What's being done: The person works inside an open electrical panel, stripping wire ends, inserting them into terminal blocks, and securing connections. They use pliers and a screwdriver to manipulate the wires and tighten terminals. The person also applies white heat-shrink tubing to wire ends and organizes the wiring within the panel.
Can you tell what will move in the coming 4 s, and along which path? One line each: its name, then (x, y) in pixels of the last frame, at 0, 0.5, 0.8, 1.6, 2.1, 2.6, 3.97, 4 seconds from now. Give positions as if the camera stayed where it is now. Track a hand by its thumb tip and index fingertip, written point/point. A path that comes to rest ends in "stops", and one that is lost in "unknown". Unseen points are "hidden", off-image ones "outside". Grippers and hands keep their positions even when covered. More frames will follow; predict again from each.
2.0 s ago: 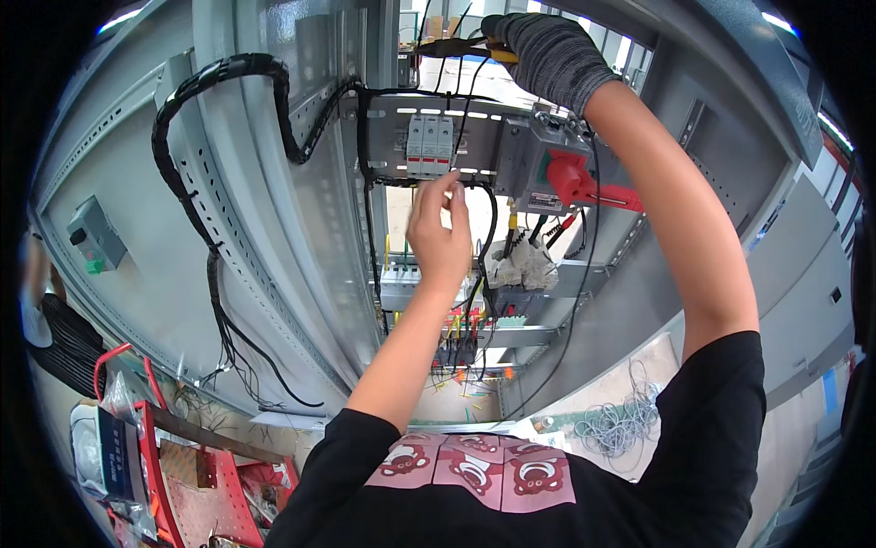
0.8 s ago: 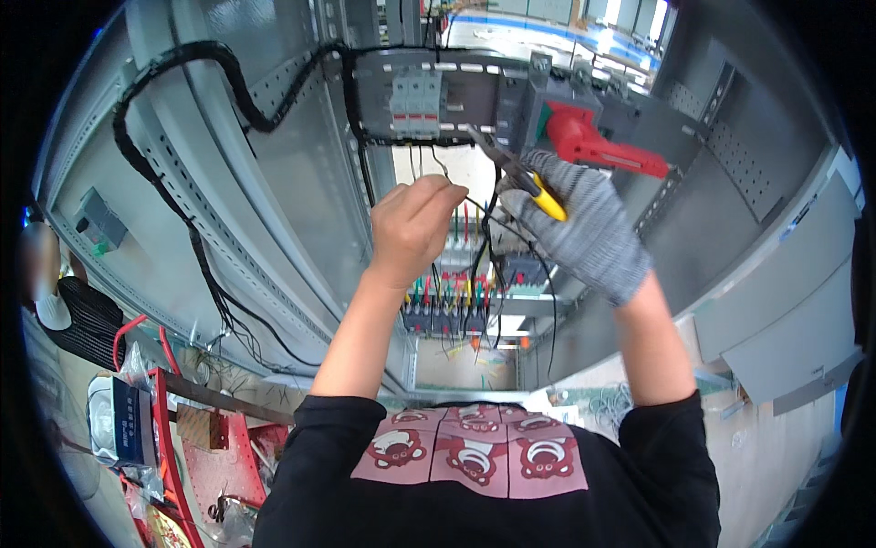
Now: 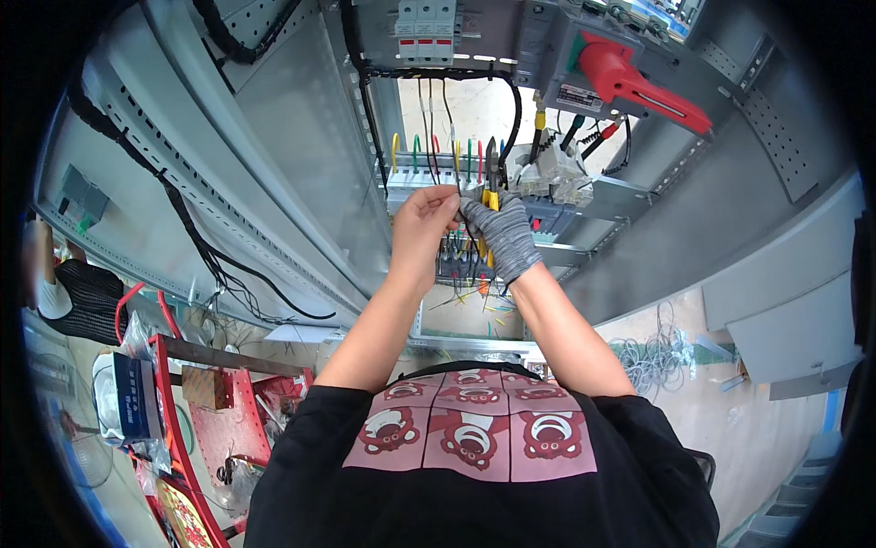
yellow-handled pliers: (491, 189) (498, 207) (490, 209) (484, 211) (512, 190) (477, 161) (459, 161) (460, 162)
thin black wire: (452, 134) (444, 132) (449, 131) (447, 132) (455, 124) (455, 124) (445, 119) (445, 118)
black wire offcuts: (478, 260) (490, 259) (493, 261) (495, 266) (488, 256) (484, 264) hidden hidden
left hand: (455, 199)/(459, 195) (441, 196)/(441, 201) (447, 197)/(449, 202) (445, 201)/(446, 204) (432, 162)/(429, 160) (436, 167)/(439, 170) (427, 197)/(432, 198) (427, 197)/(432, 198)
right hand: (461, 202)/(463, 202) (491, 216)/(505, 213) (510, 221)/(512, 212) (491, 223)/(493, 210) (482, 197)/(487, 193) (450, 176)/(455, 173) (432, 177)/(437, 179) (433, 178)/(437, 180)

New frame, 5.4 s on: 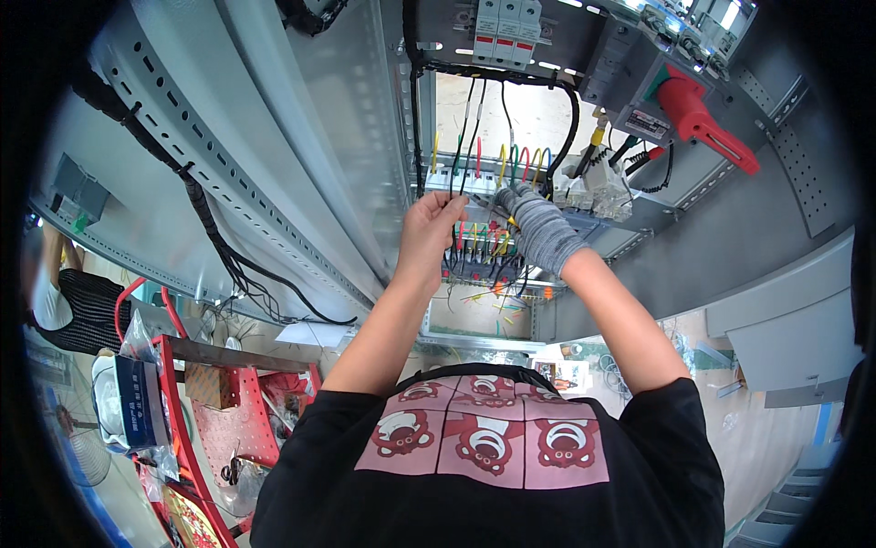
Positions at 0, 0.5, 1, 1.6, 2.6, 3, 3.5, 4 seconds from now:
yellow-handled pliers: (502, 214) (501, 206) (499, 209) (497, 209) (511, 197) (503, 149) (495, 147) (493, 149)
right hand: (511, 224)/(500, 199) (520, 210)/(504, 186) (500, 219)/(492, 199) (494, 218)/(495, 203) (500, 202)/(504, 185) (476, 159)/(478, 152) (465, 162)/(469, 170) (462, 162)/(467, 169)

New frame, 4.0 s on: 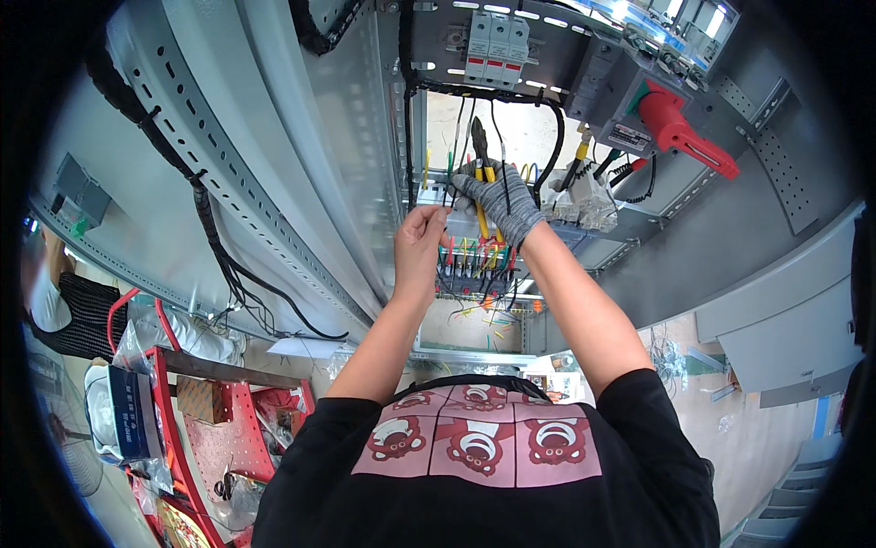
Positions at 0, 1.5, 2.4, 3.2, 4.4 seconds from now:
yellow-handled pliers: (483, 164) (482, 219) (484, 218) (481, 346) outside
black wire offcuts: (500, 277) (496, 280) (522, 284) hidden outside
left hand: (443, 211)/(450, 209) (439, 210)/(444, 214) (443, 209)/(448, 215) (494, 318)/(498, 304) (578, 505)/(584, 501)
right hand: (454, 178)/(459, 184) (497, 235)/(492, 213) (472, 232)/(473, 215) (463, 348)/(482, 311) outside

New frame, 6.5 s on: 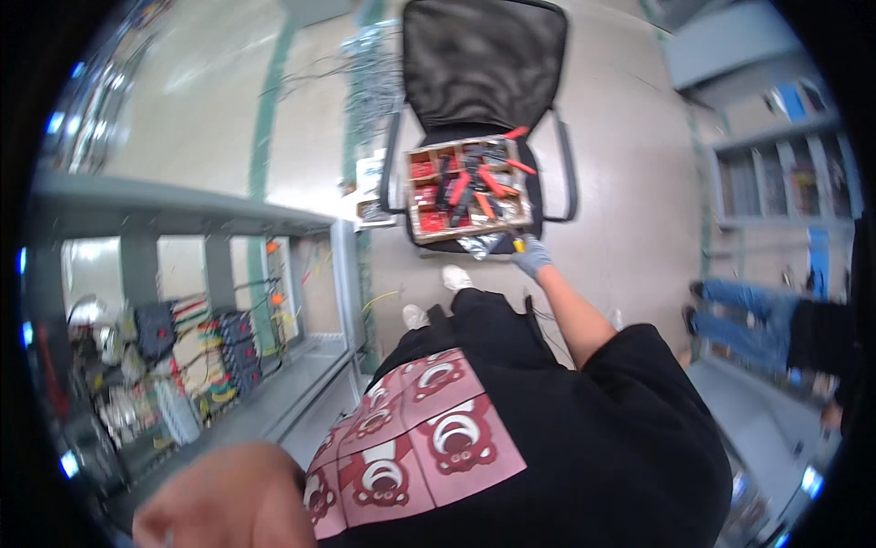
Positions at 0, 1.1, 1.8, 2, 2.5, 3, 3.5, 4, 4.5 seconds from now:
yellow-handled pliers: (517, 240) hidden hidden (483, 205) (504, 222) (520, 200) (520, 178) (518, 193) hidden
right hand: (514, 253)/(521, 241) (479, 215)/(480, 205) (477, 216)/(482, 205) (480, 218)/(483, 211) (503, 230)/(505, 210) (514, 216)/(525, 202) (520, 195)/(524, 178) (506, 178)/(505, 167) (330, 246)/(322, 241)

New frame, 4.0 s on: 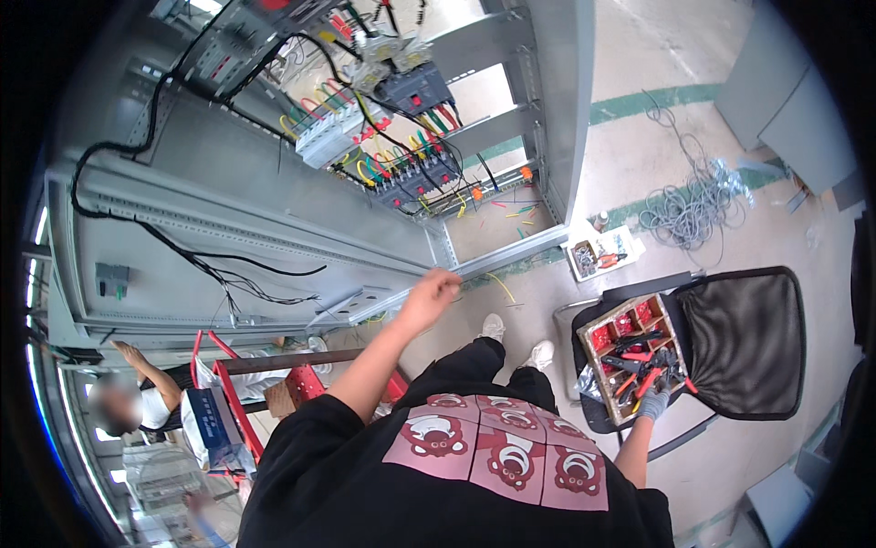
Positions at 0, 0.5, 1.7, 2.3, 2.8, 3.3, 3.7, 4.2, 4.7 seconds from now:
black wire with white sleeve: hidden hidden (352, 212) (343, 207) (349, 215) (316, 167) (299, 144) hidden hidden
black wire with white sleeve: hidden hidden (339, 163) (326, 168) (326, 165) (300, 131) (294, 116) (311, 134) hidden
yellow-green wire: hidden (384, 123) (395, 179) (385, 178) (391, 177) (380, 170) (375, 172) (397, 158) (402, 173)
left hand: (453, 290)/(456, 281) (380, 166)/(372, 155) (335, 193)/(341, 179) (324, 198)/(329, 185) (317, 189)/(322, 180) (274, 149)/(279, 141) (255, 121)/(259, 111) (292, 156)/(287, 146) (359, 124)/(355, 108)
right hand: (651, 383)/(660, 377) (561, 261)/(562, 249) (362, 108)/(364, 110) (351, 109)/(352, 111) (353, 114)/(354, 113) (356, 122)/(355, 114) (364, 133)/(352, 110) (380, 126)/(377, 108) (370, 106)/(368, 88)

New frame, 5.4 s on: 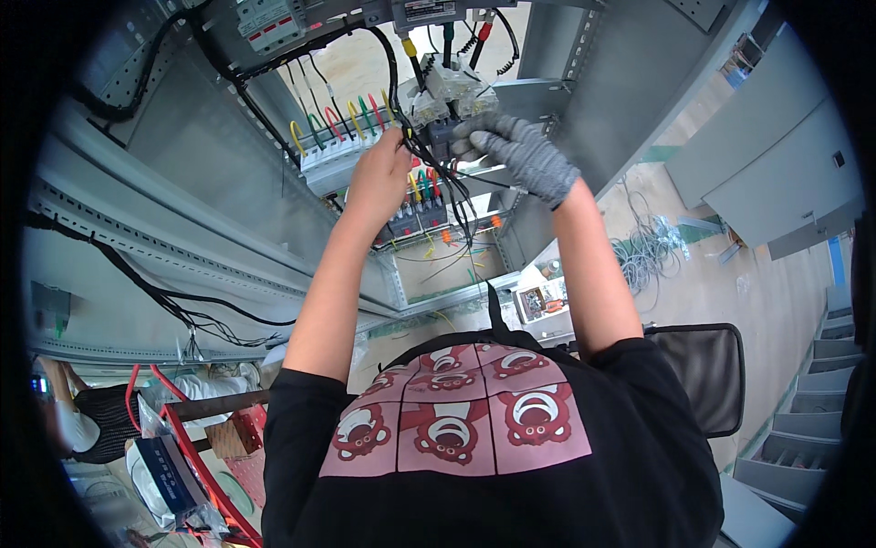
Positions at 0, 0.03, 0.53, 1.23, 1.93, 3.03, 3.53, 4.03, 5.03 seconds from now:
black wire with white sleeve: (495, 184) (497, 182) (519, 179) (525, 190) (520, 200) hidden (537, 192) (540, 102) (536, 119)
yellow-green wire: (420, 222) (420, 222) (418, 205) (414, 227) (411, 208) (386, 199) (389, 200) (393, 201) (409, 209)
left hand: (404, 151)/(403, 146) (402, 151)/(401, 146) (401, 149)/(399, 151) (400, 152)/(402, 147) (404, 148)/(404, 157) (417, 145)/(420, 149) (409, 146)/(412, 150) (416, 143)/(421, 148) (401, 154)/(399, 137)
right hand: (474, 136)/(459, 132) (483, 130)/(467, 127) (598, 128)/(579, 120) (413, 146)/(414, 137) (429, 156)/(439, 131) (453, 229)/(455, 216) (464, 221)/(472, 212) (440, 129)/(433, 127) (411, 167)/(415, 159)

